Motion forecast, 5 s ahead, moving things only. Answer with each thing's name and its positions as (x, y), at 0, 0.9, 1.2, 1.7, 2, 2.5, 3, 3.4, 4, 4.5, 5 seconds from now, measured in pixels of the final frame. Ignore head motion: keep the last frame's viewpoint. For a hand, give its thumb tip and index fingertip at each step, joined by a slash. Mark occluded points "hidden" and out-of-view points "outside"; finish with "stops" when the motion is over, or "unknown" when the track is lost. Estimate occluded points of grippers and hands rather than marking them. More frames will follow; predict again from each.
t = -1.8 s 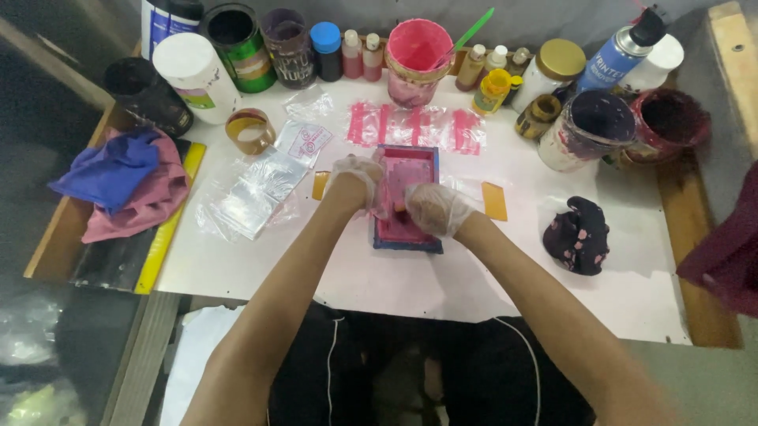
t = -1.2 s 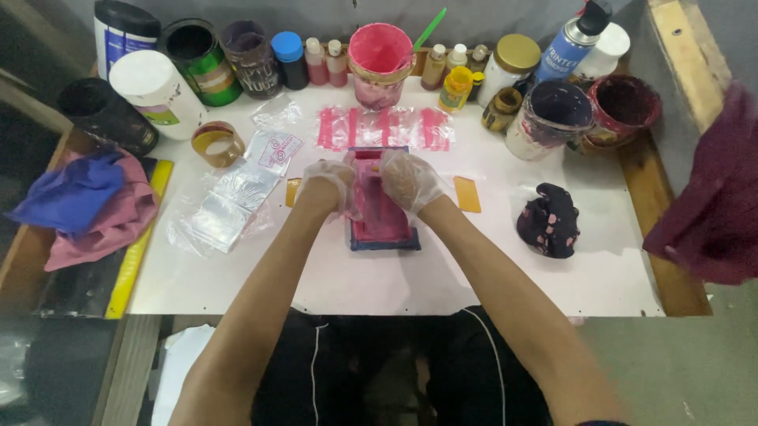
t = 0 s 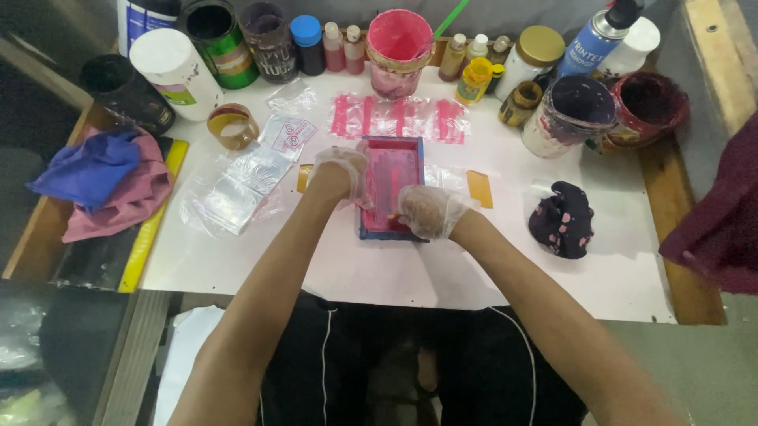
small orange squeegee with pink ink: (399, 219) (384, 160) (383, 180) (390, 208) (395, 206) (391, 168) (384, 160) (382, 192) (387, 154) (381, 178) (390, 211)
right hand: (394, 224)/(406, 220) (394, 162)/(396, 163) (387, 174)/(392, 177) (388, 206)/(396, 208) (401, 210)/(411, 206) (404, 168)/(406, 165) (397, 163)/(400, 163) (396, 200)/(400, 199) (393, 172)/(401, 165) (388, 181)/(393, 182) (392, 217)/(400, 210)

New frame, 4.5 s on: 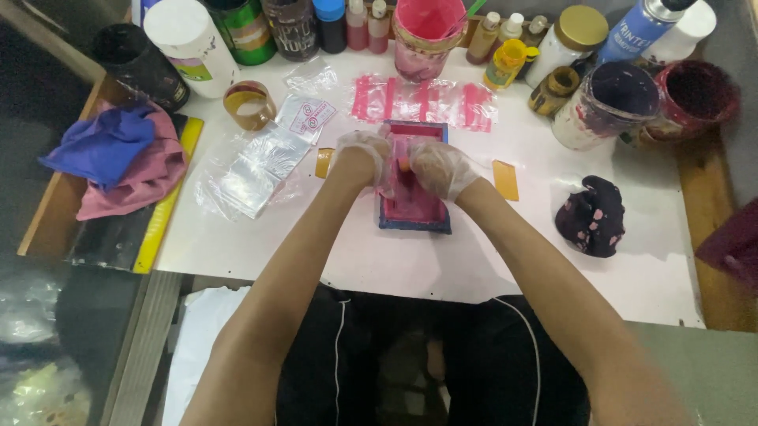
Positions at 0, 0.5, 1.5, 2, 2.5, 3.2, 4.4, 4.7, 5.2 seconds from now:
blue screen-printing frame with pink ink: (416, 178) (415, 175) (416, 177) (414, 172) (412, 173) (401, 162) (386, 121) (387, 118) (393, 112)
small orange squeegee with pink ink: (409, 166) (419, 202) (425, 130) (500, 80) stops
left hand: (384, 169)/(383, 163) (382, 166)/(380, 166) (378, 179)/(385, 163) (382, 155)/(377, 136) (380, 163)/(378, 147) (369, 131)/(367, 136) (350, 112)/(340, 116) (350, 114)/(342, 112) (353, 116)/(346, 109)
right hand: (410, 169)/(414, 170) (413, 207)/(421, 199) (446, 120)/(439, 112) (482, 122)/(483, 114) (490, 120)/(477, 111) (462, 162)/(480, 117) (481, 157)/(481, 151) (485, 152)/(484, 153) (497, 127)/(495, 125)

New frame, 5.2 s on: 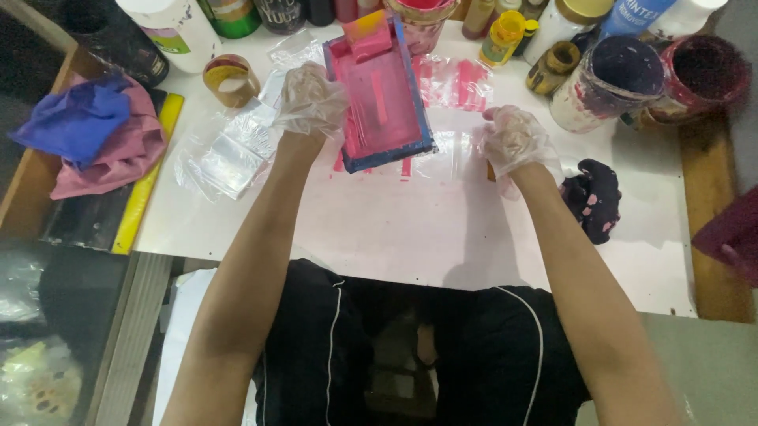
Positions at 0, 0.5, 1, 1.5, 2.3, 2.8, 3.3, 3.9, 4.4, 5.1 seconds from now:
blue screen-printing frame with pink ink: (379, 95) (416, 115) (447, 109) (455, 112) (467, 109) (473, 112) (477, 113) (444, 119) (430, 130) (422, 162)
small orange squeegee with pink ink: (368, 34) (368, 34) (368, 34) (368, 34) (368, 34) (368, 34) (368, 34) (368, 34) (368, 34) (459, 121)
left hand: (337, 98)/(329, 91) (377, 95)/(374, 98) (382, 64)/(382, 75) (332, 131)/(336, 133) (327, 119)/(337, 127) (320, 119)/(323, 118) (357, 93)/(355, 96) (408, 104)/(421, 79) (408, 119)/(402, 108) (406, 129)/(405, 117)
right hand: (488, 111)/(487, 109) (453, 107)/(454, 121) (476, 108)/(480, 117) (503, 123)/(520, 124) (509, 118)/(511, 125) (510, 116)/(508, 127) (512, 117)/(531, 132) (484, 120)/(478, 129) (500, 87)/(502, 92) (465, 122)/(467, 104)

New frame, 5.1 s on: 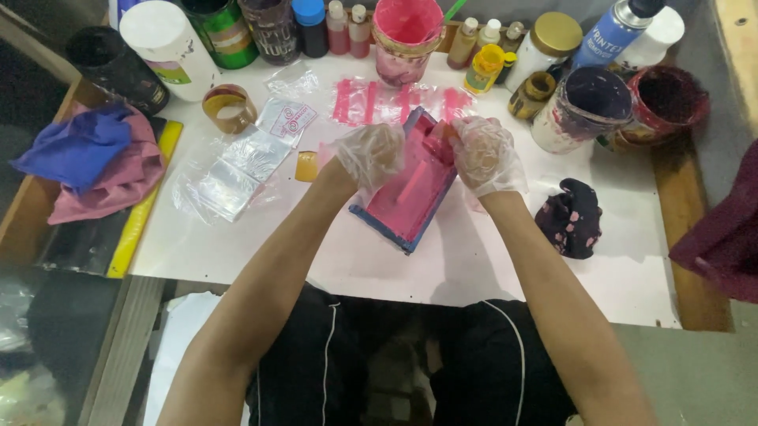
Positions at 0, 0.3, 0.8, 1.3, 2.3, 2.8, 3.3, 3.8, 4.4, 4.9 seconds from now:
blue screen-printing frame with pink ink: (411, 180) (413, 175) (501, 133) (466, 154) (436, 176) stops
small orange squeegee with pink ink: (444, 141) (441, 140) (537, 98) (500, 118) (475, 140) stops
left hand: (394, 149)/(394, 138) (395, 142)/(394, 135) (459, 128)/(457, 129) (439, 154)/(436, 159) (400, 161)/(392, 145) (392, 148)/(388, 152) (383, 158)/(387, 158) (398, 148)/(393, 162) (401, 175)/(398, 173) (410, 168)/(412, 168)
right hand: (449, 142)/(451, 125) (451, 140)/(451, 132) (549, 95)/(543, 80) (496, 120)/(497, 108) (455, 143)/(456, 135) stops

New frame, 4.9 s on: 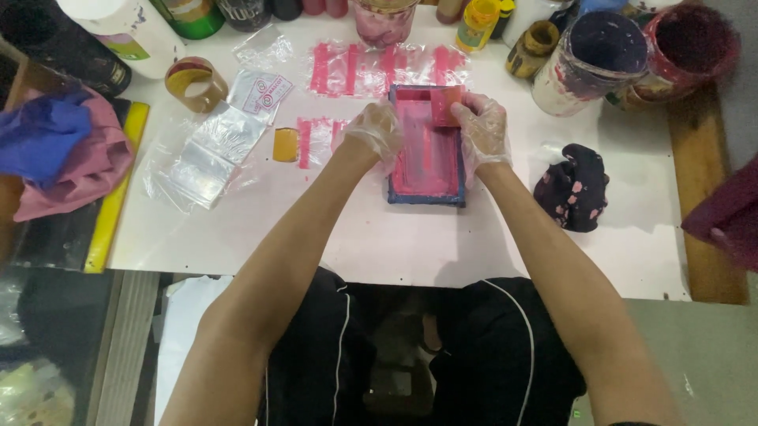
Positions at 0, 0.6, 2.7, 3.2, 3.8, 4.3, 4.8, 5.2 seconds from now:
small orange squeegee with pink ink: (447, 106) (447, 106) (443, 110) (439, 113) (440, 112) (436, 106) (421, 111) (417, 136)
left hand: (398, 138)/(401, 138) (381, 111)/(375, 127) (375, 106)/(388, 112) (396, 133)/(391, 115) (407, 188)/(392, 104) (406, 185)/(390, 99) (391, 159)/(394, 92) (402, 179)/(392, 96)
right hand: (445, 105)/(446, 97) (442, 107)/(443, 101) (444, 107)/(445, 100) (442, 111)/(444, 105) (444, 108)/(445, 103) (444, 105)/(446, 101) (417, 106)/(419, 111) (412, 130)/(416, 125)

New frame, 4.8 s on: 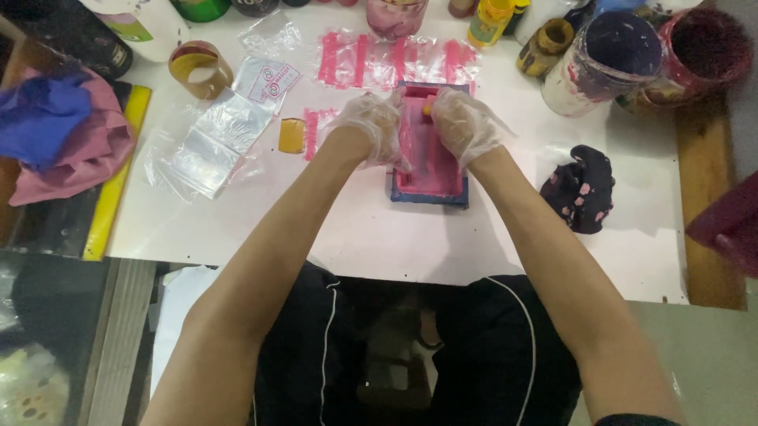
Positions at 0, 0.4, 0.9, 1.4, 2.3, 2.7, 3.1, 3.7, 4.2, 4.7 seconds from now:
small orange squeegee with pink ink: (431, 109) (425, 135) (436, 152) (428, 110) (435, 166) (424, 111) (426, 149) (435, 151) (424, 110) (424, 124)
left hand: (400, 158)/(406, 89) (411, 179)/(403, 93) (408, 178)/(409, 102) (412, 182)/(402, 107) (401, 174)/(407, 99) (402, 162)/(407, 89) (405, 179)/(405, 101) (402, 169)/(406, 93) (409, 171)/(407, 106) (414, 182)/(401, 103)
right hand: (427, 104)/(429, 109) (421, 128)/(424, 124) (437, 155)/(442, 138) (429, 123)/(439, 118) (426, 169)/(432, 159) (440, 105)/(445, 103) (436, 154)/(438, 157) (437, 156)/(445, 146) (431, 117)/(435, 109) (430, 144)/(433, 135)

